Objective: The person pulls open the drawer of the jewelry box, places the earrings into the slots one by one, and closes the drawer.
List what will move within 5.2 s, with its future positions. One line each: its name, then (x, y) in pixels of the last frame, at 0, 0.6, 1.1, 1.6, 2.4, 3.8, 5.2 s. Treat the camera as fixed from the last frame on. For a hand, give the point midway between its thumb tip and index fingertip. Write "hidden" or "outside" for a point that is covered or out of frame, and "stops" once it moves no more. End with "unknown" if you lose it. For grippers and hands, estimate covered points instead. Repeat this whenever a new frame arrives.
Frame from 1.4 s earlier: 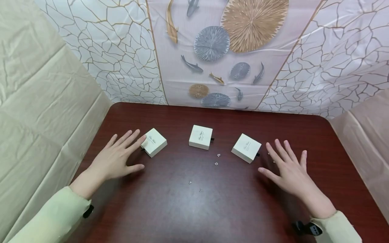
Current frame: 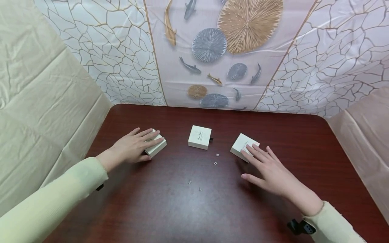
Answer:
white drawer jewelry box: (154, 144) (156, 144) (157, 144) (160, 144) (160, 145) (166, 145) (170, 149)
left hand: (161, 148) (165, 146) (167, 145) (172, 145) (171, 150) (179, 142) (180, 154)
right hand: (245, 163) (237, 174) (232, 176) (227, 177) (227, 178) (219, 172) (221, 174)

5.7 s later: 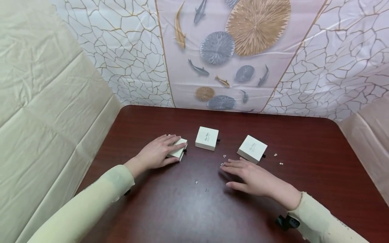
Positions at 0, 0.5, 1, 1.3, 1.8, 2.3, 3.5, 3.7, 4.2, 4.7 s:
white drawer jewelry box: (207, 138) (207, 138) (207, 138) (207, 138) (206, 137) (208, 134) (209, 130) stops
left hand: (186, 152) (182, 153) (181, 155) (181, 154) (182, 153) (182, 153) (181, 157) stops
right hand: (227, 175) (221, 170) (204, 155) (196, 154) (198, 162) (202, 159) (193, 156) (191, 156) (186, 156) (185, 155)

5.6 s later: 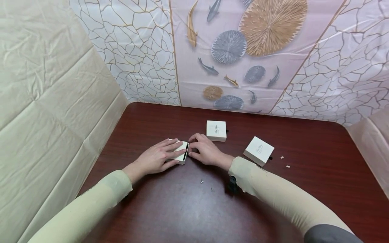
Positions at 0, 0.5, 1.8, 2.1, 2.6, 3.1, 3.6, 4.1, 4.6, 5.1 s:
white drawer jewelry box: (176, 151) (179, 151) (184, 152) stops
right hand: (195, 154) (199, 155) (208, 156) (210, 158) (210, 167) (207, 179) (206, 181) (205, 179) stops

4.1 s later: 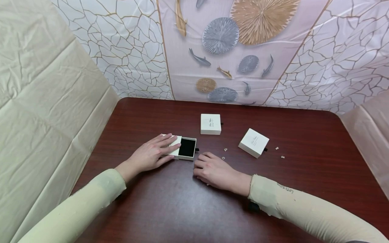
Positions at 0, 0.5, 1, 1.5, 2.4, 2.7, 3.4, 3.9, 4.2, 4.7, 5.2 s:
small flower stud earring: (196, 176) (197, 175) (198, 176) (199, 175) (197, 164) (195, 154) (190, 143) stops
right hand: (200, 174) (202, 173) (202, 172) (204, 172) (203, 163) (201, 153) (194, 142) stops

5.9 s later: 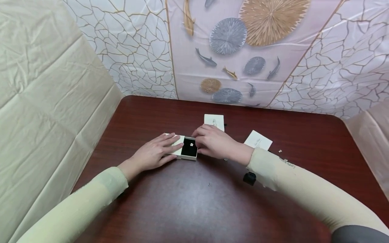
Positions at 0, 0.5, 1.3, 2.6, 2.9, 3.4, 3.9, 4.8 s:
small flower stud earring: (209, 184) (209, 184) hidden (209, 184) (209, 184) (208, 180) (204, 165) (193, 150)
right hand: (203, 149) (209, 164) (213, 183) (214, 182) (213, 182) (212, 177) (209, 164) (198, 149)

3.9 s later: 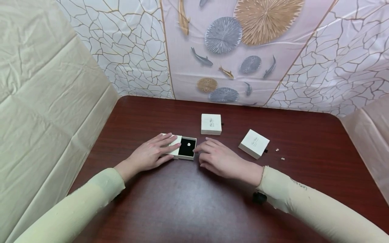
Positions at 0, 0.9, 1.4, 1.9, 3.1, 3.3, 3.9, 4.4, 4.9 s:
small flower stud earring: (201, 165) (190, 150) stops
right hand: (206, 164) (195, 149) (193, 149) (192, 149) (193, 149) (193, 149) (194, 149) (194, 147) (204, 145)

